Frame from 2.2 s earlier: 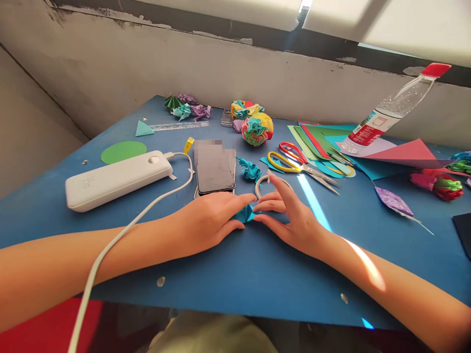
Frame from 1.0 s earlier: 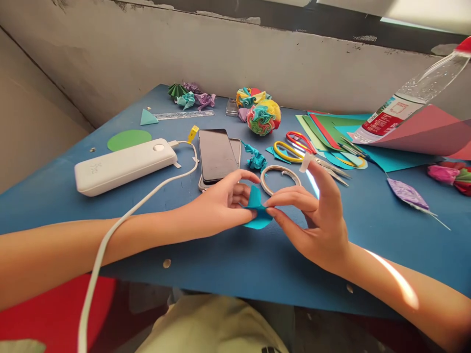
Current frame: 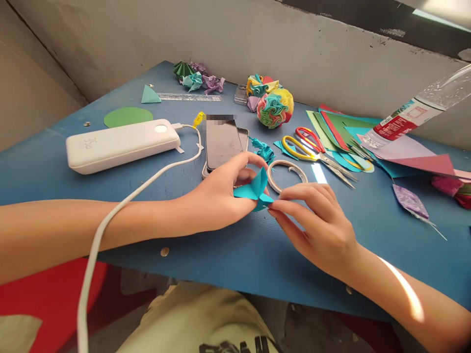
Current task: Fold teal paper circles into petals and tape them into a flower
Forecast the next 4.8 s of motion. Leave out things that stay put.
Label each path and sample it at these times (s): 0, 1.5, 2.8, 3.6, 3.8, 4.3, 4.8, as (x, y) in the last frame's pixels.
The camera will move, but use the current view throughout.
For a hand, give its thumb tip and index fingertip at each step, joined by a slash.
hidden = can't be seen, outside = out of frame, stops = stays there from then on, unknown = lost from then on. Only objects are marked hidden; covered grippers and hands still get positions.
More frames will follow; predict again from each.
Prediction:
teal folded paper circle: (255, 190) (268, 183) (261, 172) (264, 179) (266, 180) (271, 181) (267, 183)
left hand: (259, 201)/(271, 174) (287, 198)/(275, 180) (276, 182)/(275, 180) (270, 195)/(272, 189) (276, 198)/(277, 190) (280, 200)/(282, 195) (272, 193)/(274, 196)
right hand: (278, 212)/(272, 212) (278, 192)/(303, 153) (276, 194)/(280, 206) (281, 196)/(285, 208) (274, 198)/(279, 208) (274, 195)/(279, 204) (271, 200)/(278, 209)

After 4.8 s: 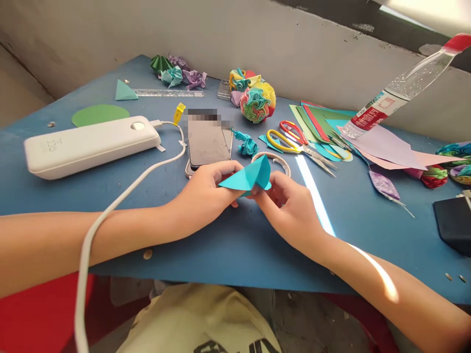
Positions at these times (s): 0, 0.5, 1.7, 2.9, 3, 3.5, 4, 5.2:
left hand: (255, 185)/(257, 189) (259, 183)/(256, 187) (258, 192)/(265, 193) (248, 180)/(250, 199) (247, 180)/(247, 199) (246, 183)/(242, 204) (248, 183)/(243, 206) (249, 184)/(250, 206)
right hand: (255, 193)/(262, 202) (256, 195)/(264, 211) (259, 198)/(262, 199) (258, 202)/(249, 187) (259, 203)/(249, 189) (257, 203)/(251, 195) stops

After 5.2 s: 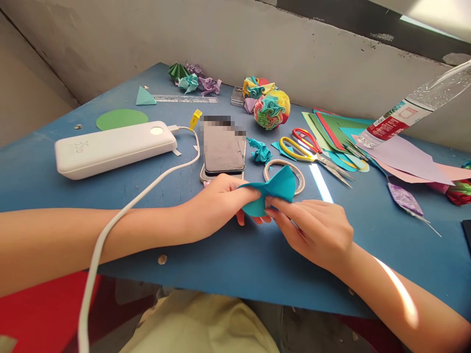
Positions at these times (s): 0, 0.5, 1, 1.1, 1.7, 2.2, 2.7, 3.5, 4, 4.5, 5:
teal folded paper circle: (269, 191) (272, 194) (272, 195) (270, 193) (269, 186) (274, 200) (276, 211) (276, 205) (275, 199) (277, 188) (274, 191)
left hand: (267, 193)/(267, 216) (266, 198)/(264, 224) (266, 195)/(264, 221) (266, 193)/(264, 218) (268, 183)/(269, 213) (271, 196)/(267, 222) (273, 202)/(268, 226) (283, 206)/(274, 231) (288, 224)/(288, 222) (272, 203)/(276, 208) (270, 196)/(271, 209)
right hand: (274, 213)/(269, 206) (286, 213)/(270, 202) (282, 217)/(273, 213) (284, 219)/(278, 216) (297, 188)/(299, 191) (281, 197)/(274, 216) (273, 205)/(272, 221) (273, 198)/(276, 220) (280, 193)/(278, 213) (278, 199)/(265, 225) (281, 207)/(263, 229)

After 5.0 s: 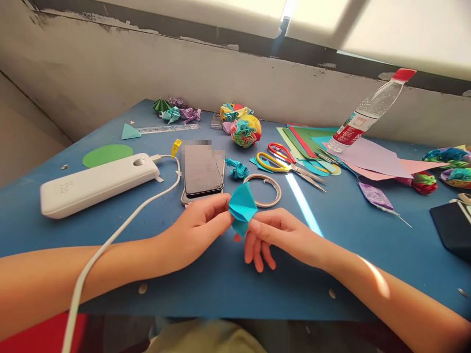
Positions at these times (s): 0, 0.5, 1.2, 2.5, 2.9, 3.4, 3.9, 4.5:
teal folded paper circle: (242, 208) (249, 219) (213, 253) stops
thin white tape roll: (262, 190) (262, 190) (262, 190) (258, 186) (248, 199) (249, 194) (250, 198) (248, 192)
left hand: (239, 212)/(241, 225) (228, 226)/(232, 233) (226, 250)/(244, 254) (230, 213)/(242, 208) (240, 224)/(240, 197) (233, 210)/(242, 198) (228, 209)/(246, 198) (237, 211)/(247, 198)
right hand: (246, 222)/(238, 244) (283, 176)/(280, 180) (275, 196)/(266, 195) (273, 198)/(268, 199) (270, 218)/(263, 219) (275, 210)/(267, 210) (269, 214)/(269, 210) (272, 202)/(263, 201)

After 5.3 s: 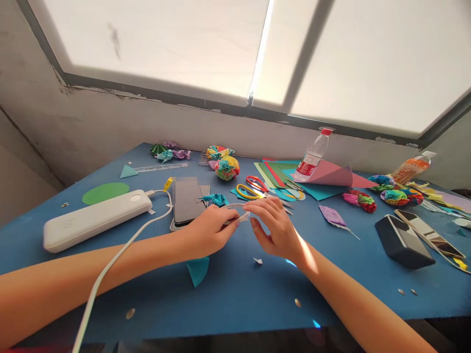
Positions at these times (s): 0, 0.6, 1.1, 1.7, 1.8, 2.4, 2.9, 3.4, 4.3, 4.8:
thin white tape roll: (237, 212) (235, 211) (238, 207) (240, 212) (240, 213) (241, 218) (234, 209) (229, 205) (236, 216) (240, 209)
small white tape strip: hidden hidden hidden hidden hidden hidden (254, 232) (258, 208) hidden hidden
left hand: (240, 221)/(238, 232) (240, 217)/(237, 231) (243, 215)/(238, 228) (244, 216)/(237, 230) (245, 217)/(238, 230) (248, 221)/(240, 232) (237, 191)/(227, 205) (238, 193)/(225, 207) (239, 217)/(241, 221) (205, 188)/(200, 199)
right hand: (254, 220)/(242, 212) (246, 221)/(241, 220) (250, 217)/(242, 218) (252, 216)/(244, 220) (253, 217)/(244, 220) (252, 224)/(244, 226) (259, 238)/(252, 238) (263, 210)/(261, 197) (247, 219)/(244, 196) (246, 217)/(239, 198)

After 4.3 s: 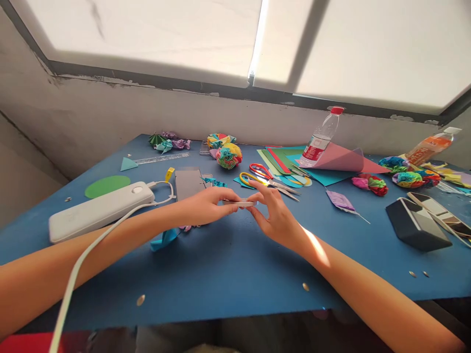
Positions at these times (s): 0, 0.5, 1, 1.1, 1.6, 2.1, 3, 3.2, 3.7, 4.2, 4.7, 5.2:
teal folded paper circle: (164, 239) (164, 239) (172, 235) (174, 234) hidden hidden hidden hidden hidden hidden hidden hidden
thin white tape roll: (239, 204) (243, 197) (245, 194) (246, 193) (251, 203) (257, 207) (244, 206) (241, 202) (246, 203) (242, 207) (245, 216) (248, 227)
small white tape strip: hidden hidden hidden hidden hidden hidden (261, 175) hidden hidden hidden (251, 208) (257, 207)
left hand: (243, 205)/(245, 210) (206, 176)/(201, 188) unknown
right hand: (251, 207)/(248, 183) (251, 205)/(242, 186) (249, 203)/(247, 184) (252, 202)/(246, 184) (253, 207)/(248, 182) (258, 205)/(264, 173) (251, 214)/(261, 177) (252, 213)/(260, 185) (255, 219)/(247, 209) (254, 216)/(251, 204) (257, 218)/(252, 213) (256, 219)/(257, 211)

